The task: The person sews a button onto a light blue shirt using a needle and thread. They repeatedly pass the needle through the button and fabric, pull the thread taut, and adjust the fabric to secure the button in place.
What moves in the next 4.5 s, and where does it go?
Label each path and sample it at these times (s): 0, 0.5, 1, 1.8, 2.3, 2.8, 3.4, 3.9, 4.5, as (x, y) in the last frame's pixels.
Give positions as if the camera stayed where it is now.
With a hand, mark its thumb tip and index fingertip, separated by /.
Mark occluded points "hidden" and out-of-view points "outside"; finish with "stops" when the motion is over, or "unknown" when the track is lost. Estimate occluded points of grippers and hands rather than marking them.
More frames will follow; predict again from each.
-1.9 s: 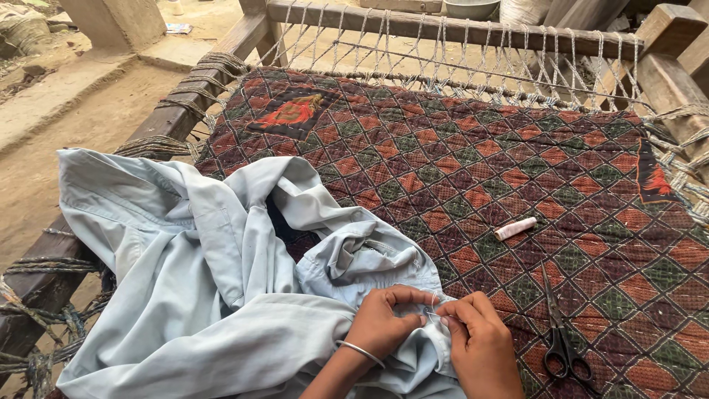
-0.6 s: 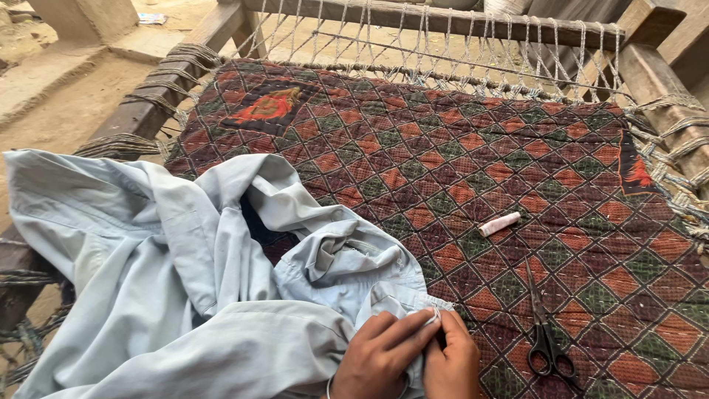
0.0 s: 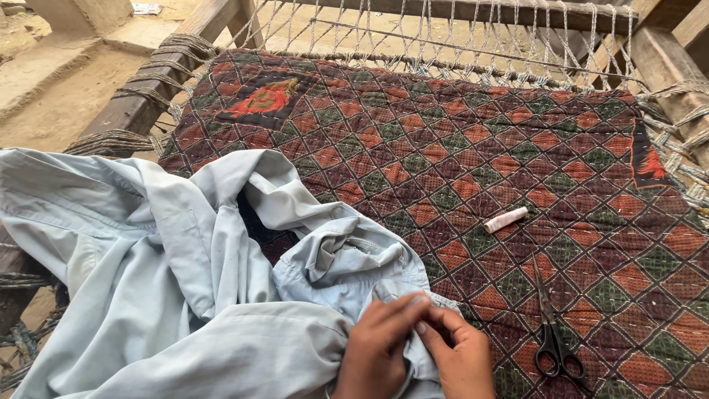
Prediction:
sewing needle with white thread: hidden hidden hidden hidden hidden (437, 326) (431, 322) (439, 315) (474, 310)
left hand: (405, 331)/(425, 299) (399, 328)/(418, 298) (402, 332)/(419, 302) (403, 330)/(417, 308) (407, 355)/(430, 345) (405, 343)/(426, 336) (404, 338)/(409, 324) (402, 334)/(408, 319) (393, 328)/(398, 313)
right hand: (420, 326)/(418, 311) (418, 327)/(418, 318) (417, 326)/(419, 326) (411, 333)/(418, 329) (433, 325)/(426, 325) (444, 314)/(435, 317) (436, 323)/(428, 317) (456, 305)/(449, 305) (506, 294)/(497, 297)

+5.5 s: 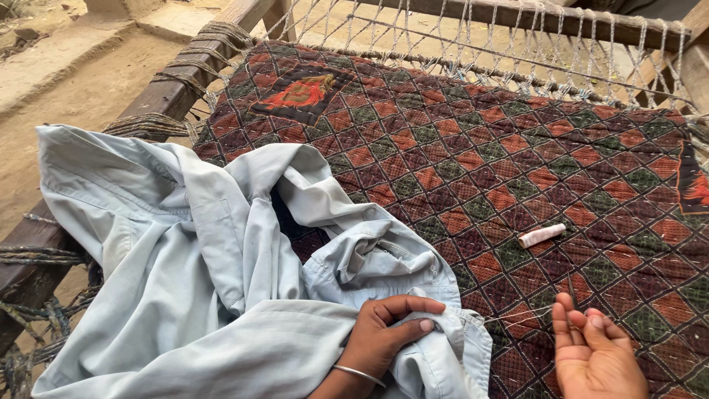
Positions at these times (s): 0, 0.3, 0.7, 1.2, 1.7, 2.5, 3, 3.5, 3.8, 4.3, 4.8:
sewing needle with white thread: (580, 321) (571, 292) (552, 291) (476, 306) (499, 297) (515, 293) (468, 309) (493, 301) (537, 293) (556, 290) (569, 287)
left hand: (430, 327)/(440, 312) (429, 325)/(437, 308) (425, 323)/(438, 310) (452, 332)/(454, 308) (452, 332)/(454, 327) (431, 316)/(428, 310) (454, 335)/(456, 316) (447, 328)/(447, 330) (440, 324)/(435, 330) (439, 322)/(435, 329) (413, 300)/(419, 296)
right hand: (595, 311)/(593, 312) (576, 301)/(574, 297) (556, 292)/(544, 285) (474, 313)/(470, 305) (502, 296)/(493, 294) (521, 293)/(512, 292) (472, 311)/(466, 304) (506, 301)/(498, 298) (544, 292)/(536, 288) (561, 292)/(555, 289) (576, 292)/(569, 289)

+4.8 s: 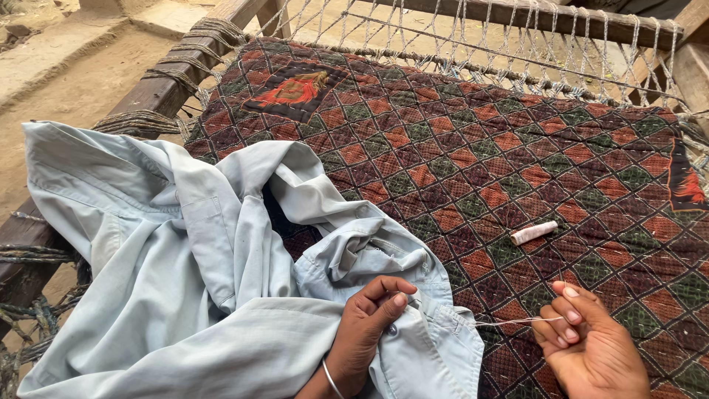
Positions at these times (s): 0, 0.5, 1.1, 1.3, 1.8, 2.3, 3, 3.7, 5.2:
sewing needle with white thread: (561, 285) (576, 282) hidden hidden hidden hidden (463, 319) (441, 339) (439, 341)
left hand: (405, 298)/(411, 295) (410, 322)/(423, 295) (421, 331)/(432, 293) (424, 332)/(434, 315) (435, 354)/(442, 325) (439, 352)/(442, 303) (412, 355)/(434, 330) (415, 353)/(428, 331) (414, 348)/(426, 333)
right hand: (568, 290)/(562, 287) (583, 288)/(577, 284) (466, 312)/(458, 302) (459, 315)/(451, 308) (466, 317)/(457, 311) (466, 313)/(458, 308) (476, 321)/(465, 317) (463, 341)/(446, 340) (463, 342)/(445, 341)

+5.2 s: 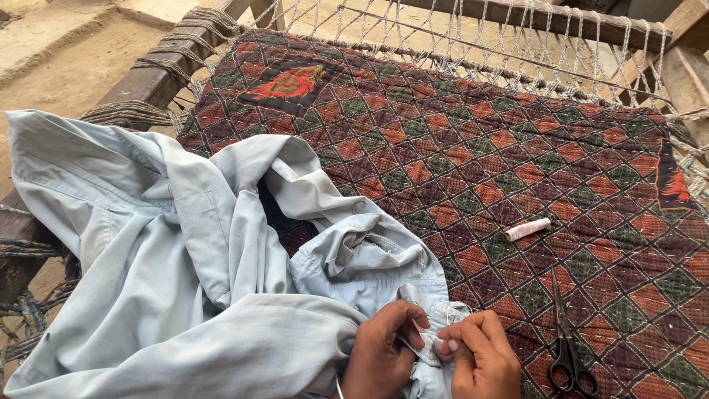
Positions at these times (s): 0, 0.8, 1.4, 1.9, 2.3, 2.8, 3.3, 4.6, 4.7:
left hand: (411, 344)/(424, 328) (411, 343)/(422, 327) (408, 344)/(424, 323) (428, 325)/(426, 317) (430, 319)/(420, 308) (424, 336)/(436, 323) (432, 338)/(433, 321) (426, 328)/(428, 319) (424, 327)/(426, 318)
right hand: (460, 337)/(442, 337) (458, 337)/(443, 335) (461, 341)/(441, 334) (447, 337)/(441, 330) (444, 338)/(438, 327) (445, 333)/(438, 326) (447, 330)/(441, 324) (437, 329)/(435, 320) (439, 332)/(435, 318)

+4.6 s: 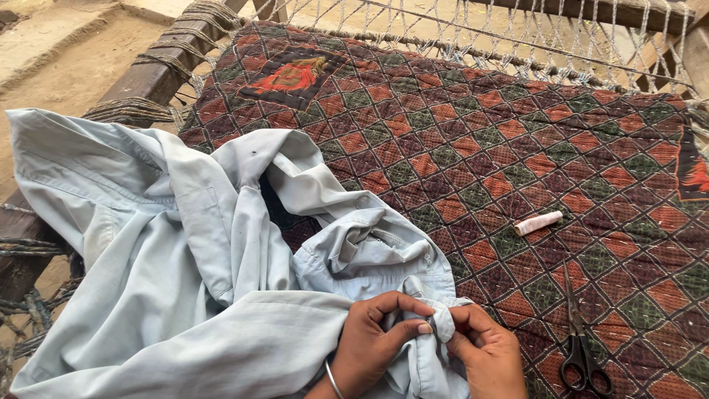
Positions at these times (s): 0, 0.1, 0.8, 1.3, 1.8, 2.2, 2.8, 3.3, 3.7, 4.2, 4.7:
sewing needle with white thread: hidden hidden hidden hidden hidden hidden (459, 323) (458, 322) (457, 321) (451, 319) (483, 304)
left hand: (427, 327)/(430, 318) (425, 327)/(428, 318) (422, 317)/(425, 307) (426, 324)/(426, 315) (432, 331)/(427, 320) (440, 336)/(435, 323) (458, 340)/(458, 327) (459, 335)/(453, 324) (455, 333)/(452, 321) (452, 328)/(446, 316) (450, 330)/(446, 322)
right hand: (440, 328)/(438, 319) (442, 332)/(437, 317) (436, 327)/(434, 315) (438, 325)/(437, 312) (443, 326)/(436, 315) (465, 317)/(451, 322) (463, 325)/(460, 331) (471, 331)/(477, 308) (461, 323)/(467, 317) (449, 325)/(463, 314) (466, 321)/(461, 314)

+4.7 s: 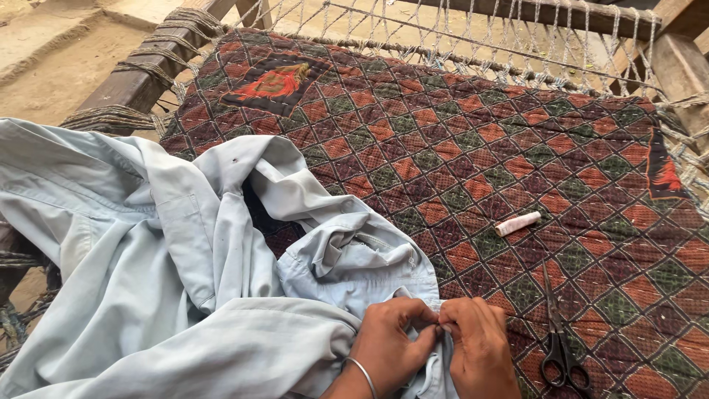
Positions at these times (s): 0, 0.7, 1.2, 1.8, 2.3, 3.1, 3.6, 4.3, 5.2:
sewing needle with white thread: (467, 304) (515, 279) (528, 276) (466, 303) (444, 315) (441, 314) (439, 321) (429, 316) (438, 319)
left hand: (435, 330)/(430, 323) (438, 330)/(438, 317) (432, 318)/(432, 312) (433, 308)/(429, 300) (427, 302)/(425, 300) (428, 304)/(425, 302) (422, 325)/(437, 314) (422, 307)/(427, 303) (427, 331)/(433, 326)
right hand: (451, 321)/(445, 314) (522, 291)/(510, 280) (540, 291)/(518, 281) (478, 304)/(469, 296) (451, 321)/(452, 314) (448, 323)/(449, 314) (444, 324)/(447, 325) (432, 327)/(433, 314) (456, 316)/(442, 318)

